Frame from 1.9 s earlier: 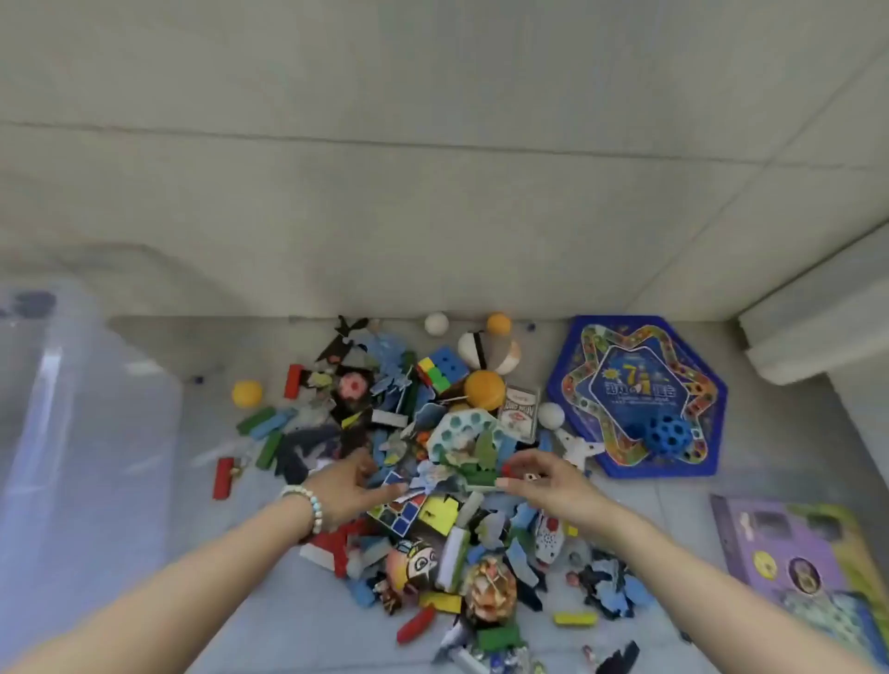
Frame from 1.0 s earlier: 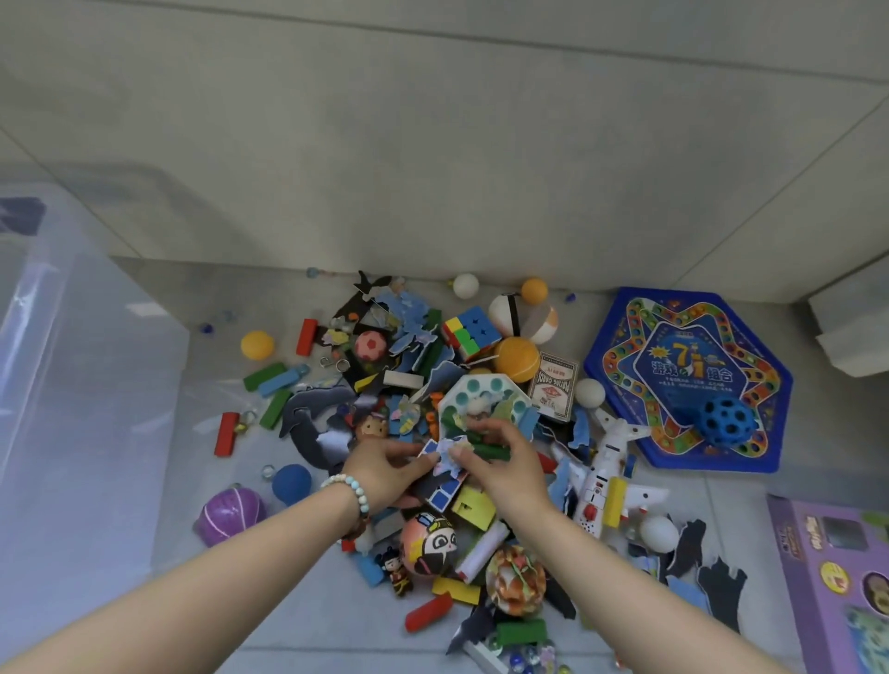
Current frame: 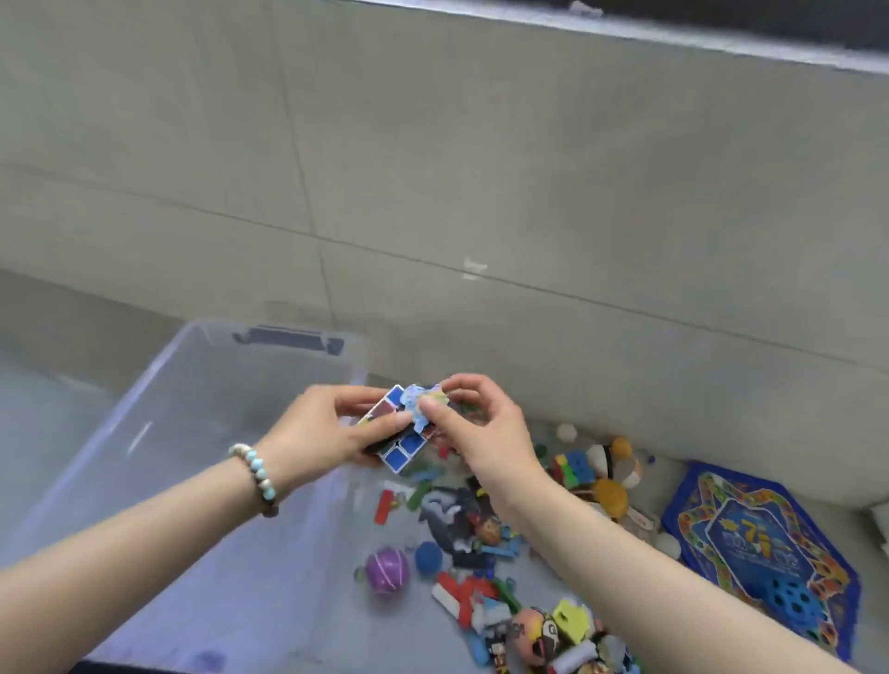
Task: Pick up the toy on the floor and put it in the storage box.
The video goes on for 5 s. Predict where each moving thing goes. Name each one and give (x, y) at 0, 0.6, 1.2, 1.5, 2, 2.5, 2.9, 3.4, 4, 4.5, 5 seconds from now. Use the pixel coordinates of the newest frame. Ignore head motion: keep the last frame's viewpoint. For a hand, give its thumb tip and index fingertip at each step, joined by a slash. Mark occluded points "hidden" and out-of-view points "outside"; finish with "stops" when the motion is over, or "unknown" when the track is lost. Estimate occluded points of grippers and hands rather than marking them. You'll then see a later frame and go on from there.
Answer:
white-edged Rubik's cube: (399, 428) (289, 574) stops
purple ball: (388, 570) (388, 570) (388, 570) (388, 570) (418, 557) (223, 524) (266, 453) stops
pink cartoon ball: (535, 635) (535, 635) (535, 635) (535, 632) (532, 604) (316, 488) (197, 582) stops
yellow boxy toy: (572, 620) (572, 620) (572, 620) (572, 620) (572, 620) (572, 620) (572, 620) (572, 620) (564, 603) (503, 529) (408, 590)
orange patterned ball: outside outside outside outside outside outside outside outside outside (599, 614) (510, 602)
left hand: (411, 421)/(417, 405) (250, 550)/(253, 527) (447, 593)/(438, 532) (421, 589)/(395, 522) (444, 577)/(421, 538) (185, 555)/(190, 535) (250, 521)/(243, 463) (533, 642)/(520, 572) (585, 619)/(564, 556) (506, 520)/(512, 513) (445, 568)/(427, 530)
right hand: (421, 406)/(435, 394) (254, 551)/(261, 512) (518, 629)/(513, 592) (536, 664)/(534, 609) (515, 628)/(521, 575) (220, 577)/(253, 502) (388, 551)/(403, 477) outside/(600, 624) outside/(600, 645) (595, 607)/(584, 592) (484, 580)/(488, 581)

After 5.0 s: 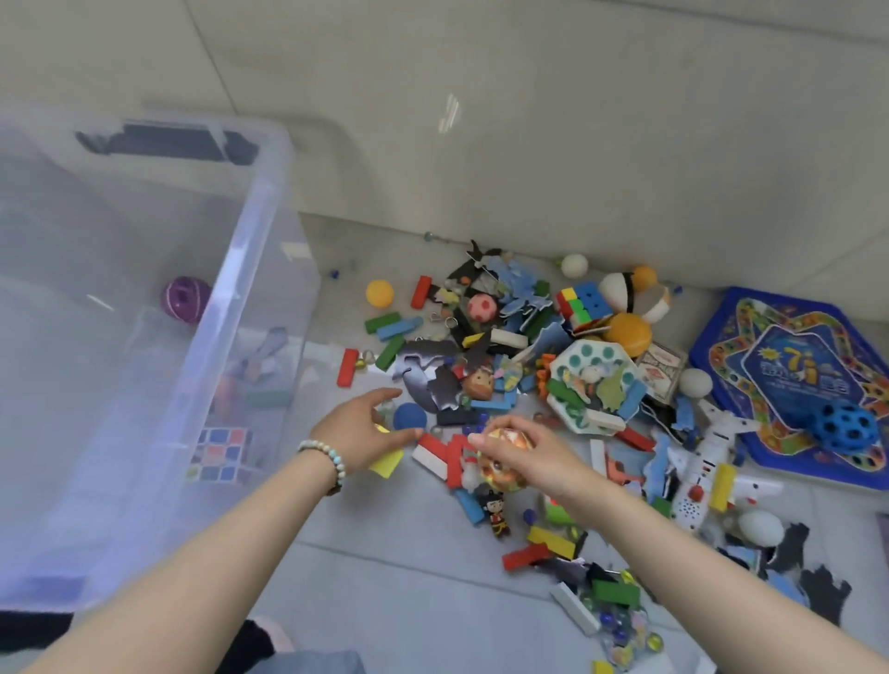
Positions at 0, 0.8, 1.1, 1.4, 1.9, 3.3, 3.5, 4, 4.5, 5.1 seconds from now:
yellow boxy toy: (385, 456) (203, 371) (62, 442) (122, 393) stops
orange patterned ball: (506, 457) (435, 325) (226, 301) (177, 258) stops
small blue ball: (408, 418) (255, 300) (88, 385) (247, 317) stops
bunch of red, green and white blocks: (444, 459) (444, 459) (444, 459) (444, 459) (444, 459) (474, 446) (472, 442) (474, 438) (478, 438) (495, 397)
left hand: (423, 428)/(400, 389) (187, 275)/(183, 247) outside outside (465, 345)/(450, 332) (480, 468)/(459, 443) (476, 463)/(459, 435) (482, 461)/(468, 435) (475, 436)/(475, 434) (491, 412)/(494, 399)
right hand: (470, 437)/(477, 437) (329, 216)/(341, 260) (30, 210)/(71, 251) (268, 253)/(290, 263) (559, 363)/(556, 366) (484, 457)/(488, 437) (480, 451)/(484, 433) (482, 448)/(480, 433) (493, 430)/(483, 434) (500, 405)/(501, 393)

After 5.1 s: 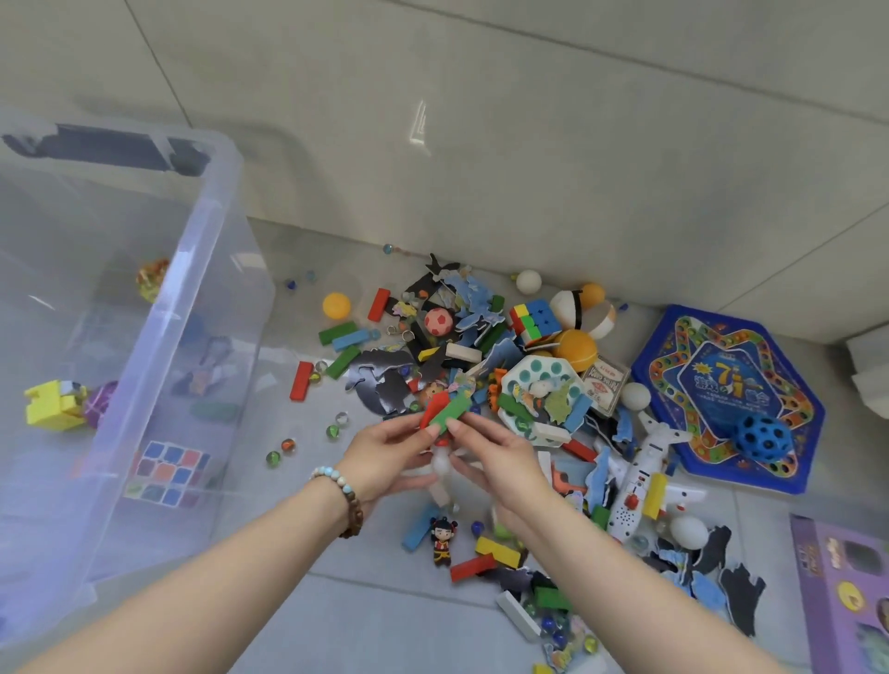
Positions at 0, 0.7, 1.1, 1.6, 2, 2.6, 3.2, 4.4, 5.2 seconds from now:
bunch of red, green and white blocks: (444, 414) (24, 439) hidden hidden hidden hidden hidden hidden hidden
red wooden block: (385, 448) (385, 448) (385, 448) (387, 449) (387, 446) (374, 512) (371, 529) (380, 518) (379, 519)
white wooden block: (439, 492) (439, 492) (439, 492) (432, 486) (439, 475) (370, 541) (360, 567) (377, 570) (376, 570)
small pirate figurine: (442, 541) (442, 541) (442, 541) (442, 541) (442, 541) (441, 542) (342, 584) (359, 582) (356, 582)
blue wooden block: (420, 528) (420, 528) (420, 528) (420, 528) (420, 528) (420, 528) (420, 531) (382, 548) (379, 550)
left hand: (438, 430)/(443, 417) outside (343, 333)/(351, 318) (392, 459)/(386, 430) (384, 454)/(379, 446) (368, 492)/(392, 514) (365, 507)/(387, 530) (393, 533)/(396, 522) (393, 535)/(395, 523)
right hand: (448, 423)/(449, 411) (95, 290)/(123, 261) (440, 432)/(445, 412) (434, 492)/(447, 483) (436, 486)/(446, 480) (426, 565)/(438, 514) (429, 532)/(421, 502) (474, 577)/(473, 558) (483, 569)/(487, 551)

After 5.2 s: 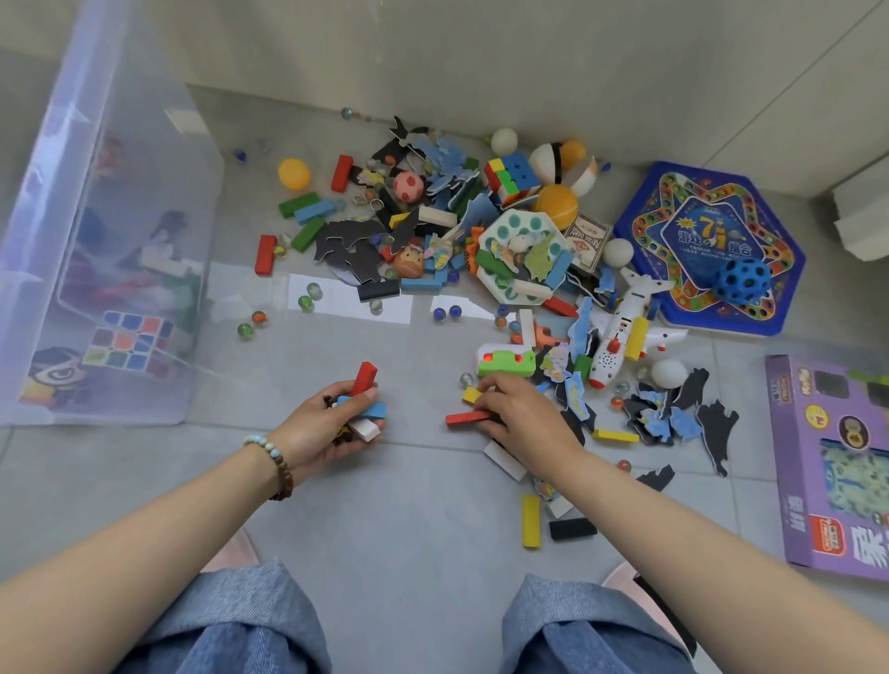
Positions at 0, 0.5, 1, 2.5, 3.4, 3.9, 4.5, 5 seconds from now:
red wooden block: (363, 379) (366, 334) outside hidden hidden hidden hidden hidden
white wooden block: (364, 428) (367, 394) hidden hidden hidden hidden hidden hidden
blue wooden block: (365, 409) (372, 368) hidden hidden hidden hidden hidden hidden
red wooden block: (468, 417) (435, 338) outside hidden hidden hidden hidden hidden
orange ping-pong ball: hidden hidden hidden (465, 499) (466, 493) (457, 489) (270, 321) outside
yellow wooden block: (531, 521) (531, 521) hidden (529, 509) (474, 471) (466, 465) (305, 287) outside
bunch of white and black blocks: (565, 514) (565, 514) (565, 514) (565, 514) (567, 499) (559, 509) (460, 319) outside
left hand: (376, 389)/(379, 384) (379, 339)/(382, 337) outside (484, 471)/(489, 481) (505, 477)/(510, 454) (499, 474)/(505, 452) (338, 289)/(373, 275) outside
right hand: (470, 416)/(474, 404) (431, 353)/(433, 342) outside (520, 530)/(535, 533) (532, 498)/(567, 477) (531, 521)/(558, 493) (422, 356)/(447, 289) outside

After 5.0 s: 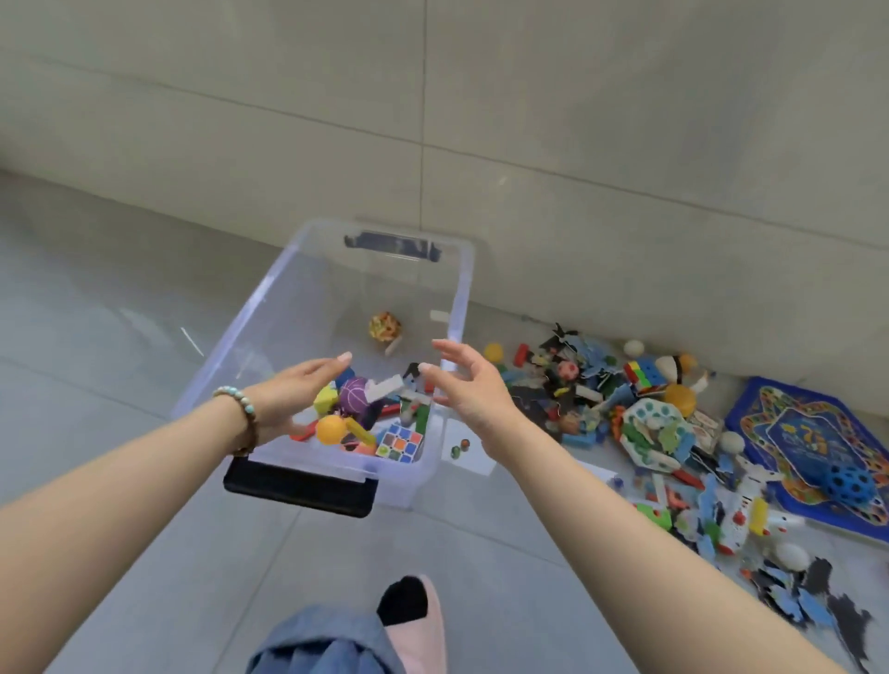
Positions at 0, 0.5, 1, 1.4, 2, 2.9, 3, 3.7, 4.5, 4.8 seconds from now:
green wooden block: (687, 590) (687, 590) (687, 590) (683, 590) (600, 562) (583, 562) (596, 568) (588, 563) (593, 555) (593, 550)
black puzzle piece: (640, 565) (640, 565) (640, 565) (640, 565) (640, 565) (623, 538) (603, 550) (581, 529) (584, 523) (583, 518)
white wooden block: (646, 598) (646, 598) (646, 598) (646, 598) (646, 598) (646, 598) (646, 598) (588, 543) (590, 533) (590, 529)
yellow wooden block: (625, 542) (625, 542) (625, 542) (625, 542) (625, 542) (625, 542) (625, 542) (628, 537) (604, 529) (603, 525)
left hand: (356, 358)/(351, 363) (585, 422)/(574, 416) (654, 572)/(635, 543) (653, 586)/(651, 600) (603, 528)/(616, 541) (587, 525)/(605, 546) (596, 524)/(613, 540) (594, 525)/(603, 532) (603, 522)/(606, 524) (603, 519)/(605, 521)
right hand: (420, 365)/(425, 342) (657, 499)/(658, 484) (701, 602)/(702, 580) (675, 585)/(676, 568) (658, 570)/(662, 550) (632, 547)/(635, 552) (622, 558)/(625, 554) (619, 536)/(627, 533) (645, 513)/(646, 497) (636, 516)/(641, 490)

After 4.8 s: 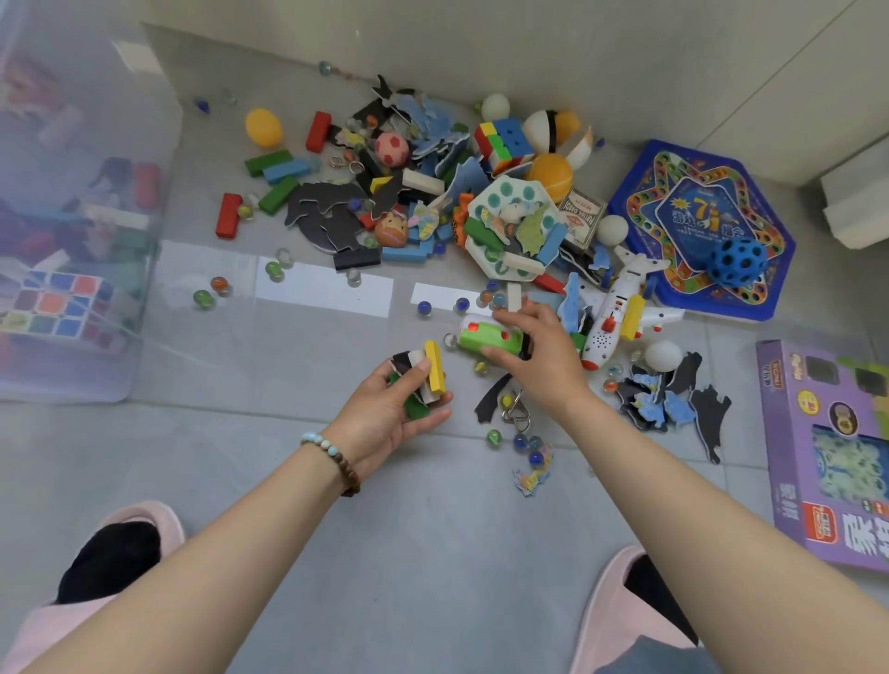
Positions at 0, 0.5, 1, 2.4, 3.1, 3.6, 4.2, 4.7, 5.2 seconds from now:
green wooden block: (414, 404) (390, 373) (343, 477) hidden hidden hidden hidden hidden hidden
black puzzle piece: (401, 364) (374, 330) (335, 438) hidden hidden hidden hidden hidden hidden
white wooden block: (421, 375) (398, 342) (363, 443) hidden hidden hidden hidden hidden hidden
yellow wooden block: (435, 367) (409, 333) (368, 442) hidden hidden hidden hidden hidden hidden
green toy with red buttons: (490, 336) (486, 359) (482, 352) hidden (54, 181) stops
yellow-green glass marble: (481, 368) (481, 368) (481, 368) (481, 368) (481, 368) (443, 559) (434, 492) (427, 446) (403, 427)
blue glass marble: (536, 459) (536, 459) (536, 459) (536, 459) (536, 459) (536, 459) (520, 451) (523, 431) (415, 419)
left hand: (428, 361)/(433, 362) (406, 326)/(410, 336) (369, 436)/(372, 437) outside (366, 617)/(362, 555) (401, 568)/(411, 553) (436, 447)/(459, 447) (443, 432)/(458, 430) (416, 403)/(435, 409)
right hand: (482, 346)/(493, 311) (498, 304)/(505, 296) (474, 370)/(498, 356) outside (450, 648)/(468, 605) (438, 582)/(447, 566) (503, 451)/(513, 426) (511, 427)/(513, 406) (466, 429)/(466, 413)

